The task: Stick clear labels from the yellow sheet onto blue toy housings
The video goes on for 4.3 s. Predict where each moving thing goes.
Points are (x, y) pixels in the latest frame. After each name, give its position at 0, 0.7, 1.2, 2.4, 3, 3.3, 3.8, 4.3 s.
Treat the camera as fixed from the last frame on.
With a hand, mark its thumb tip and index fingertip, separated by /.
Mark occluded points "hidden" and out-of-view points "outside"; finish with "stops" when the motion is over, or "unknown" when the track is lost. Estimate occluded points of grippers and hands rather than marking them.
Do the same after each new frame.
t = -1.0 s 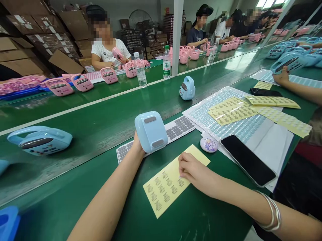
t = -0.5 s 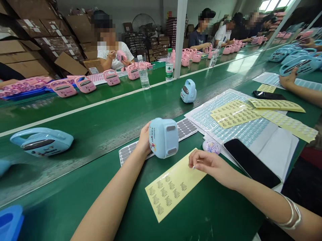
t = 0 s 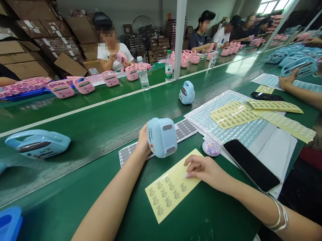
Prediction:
yellow label sheet: (175, 185) (175, 185) (175, 185) (175, 185) (175, 185) (179, 179) stops
right hand: (185, 176)/(186, 172) (186, 175)/(188, 180) (188, 176)/(185, 182) (186, 176)/(191, 167) (189, 170)/(191, 169) (185, 174)/(190, 177) (186, 172)/(189, 175) (188, 173)/(187, 179)

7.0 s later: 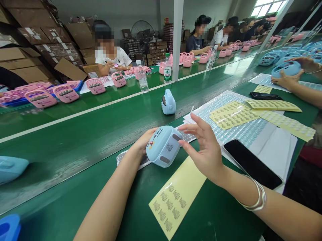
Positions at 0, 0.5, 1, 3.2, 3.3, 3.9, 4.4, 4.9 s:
light blue toy housing: (164, 146) (165, 142) (164, 141) (169, 172) (171, 173) (183, 147) (181, 146) (183, 143)
clear printed label: (170, 147) (173, 142) (173, 141) (167, 174) (170, 182) (178, 152) (177, 150) (178, 147)
left hand: (168, 136)/(165, 135) (166, 131)/(164, 132) (166, 132)/(164, 131) (176, 149)/(174, 144) (167, 136)/(167, 134) (174, 149)/(171, 146) (172, 152)/(176, 155) (174, 142)/(172, 151)
right hand: (183, 140)/(191, 116) (170, 147)/(184, 118) (173, 144)/(179, 122) (184, 177)/(189, 108) (184, 179)/(200, 117) (184, 159)/(215, 124) (182, 157)/(210, 123) (184, 154)/(214, 123)

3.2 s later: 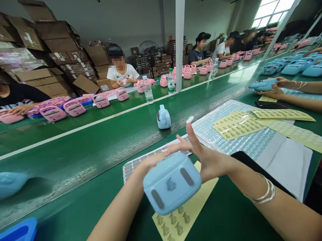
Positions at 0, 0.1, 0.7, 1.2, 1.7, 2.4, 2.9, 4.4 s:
light blue toy housing: (172, 182) (174, 183) (185, 158) (184, 156) (185, 154) (186, 155) (183, 160) (73, 148)
clear printed label: (171, 184) (173, 192) (180, 162) (179, 161) (181, 158) (181, 159) (179, 164) hidden
left hand: (179, 159)/(178, 154) (171, 147)/(171, 144) (176, 160)/(174, 157) (175, 163)/(179, 166) (177, 153)/(175, 161) (178, 154)/(176, 162) (173, 151)/(163, 143) (103, 129)/(85, 117)
right hand: (186, 188)/(189, 123) (187, 190)/(199, 131) (187, 169)/(216, 136) (186, 168)/(212, 134) (187, 165)/(215, 135) (188, 166)/(215, 136) (187, 169)/(216, 138) (188, 156)/(187, 160)

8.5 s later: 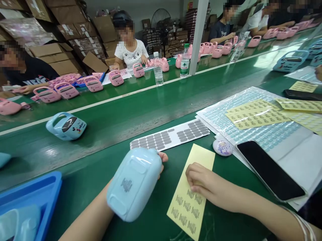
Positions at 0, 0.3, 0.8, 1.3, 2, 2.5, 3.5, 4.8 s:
light blue toy housing: hidden (125, 175) (147, 170) (151, 173) (168, 178) (167, 178) (167, 178) (165, 175)
gray foot pad: hidden hidden hidden (174, 121) (157, 120) (156, 122) (158, 122) (151, 123)
right hand: (193, 183)/(194, 190) (185, 159)/(176, 149) (184, 130)/(180, 131) (185, 133)/(175, 123) (169, 154)/(159, 125) (168, 156)/(157, 125) (168, 156)/(159, 126) (156, 157)/(154, 129)

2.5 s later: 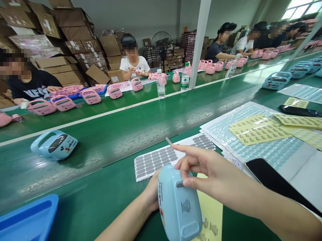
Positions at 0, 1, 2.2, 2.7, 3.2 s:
light blue toy housing: (179, 203) (180, 203) (179, 201) (178, 203) (174, 194)
gray foot pad: (181, 184) (183, 184) (180, 181) (178, 180) (173, 171)
gray foot pad: (169, 141) (170, 141) (163, 142) (169, 139) (189, 198)
right hand: (183, 180)/(169, 144) (184, 179)/(170, 144) (172, 181)/(166, 148) (170, 178)/(170, 143) (191, 188)/(198, 200)

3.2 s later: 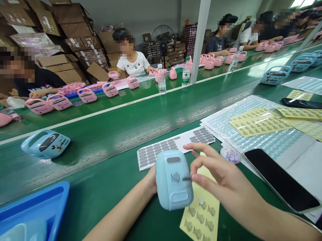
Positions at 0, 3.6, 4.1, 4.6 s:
light blue toy housing: (174, 179) (179, 175) (177, 182) (166, 188)
gray foot pad: (174, 159) (180, 156) (177, 165) (161, 178)
gray foot pad: (187, 179) (185, 193) (187, 201) (178, 213)
left hand: (175, 159)/(171, 169) (175, 156)/(175, 163) (174, 158)/(173, 168) (156, 148)/(154, 154)
right hand: (189, 170)/(195, 180) (179, 189)/(184, 145) (182, 196)/(182, 147) (186, 181)/(175, 148)

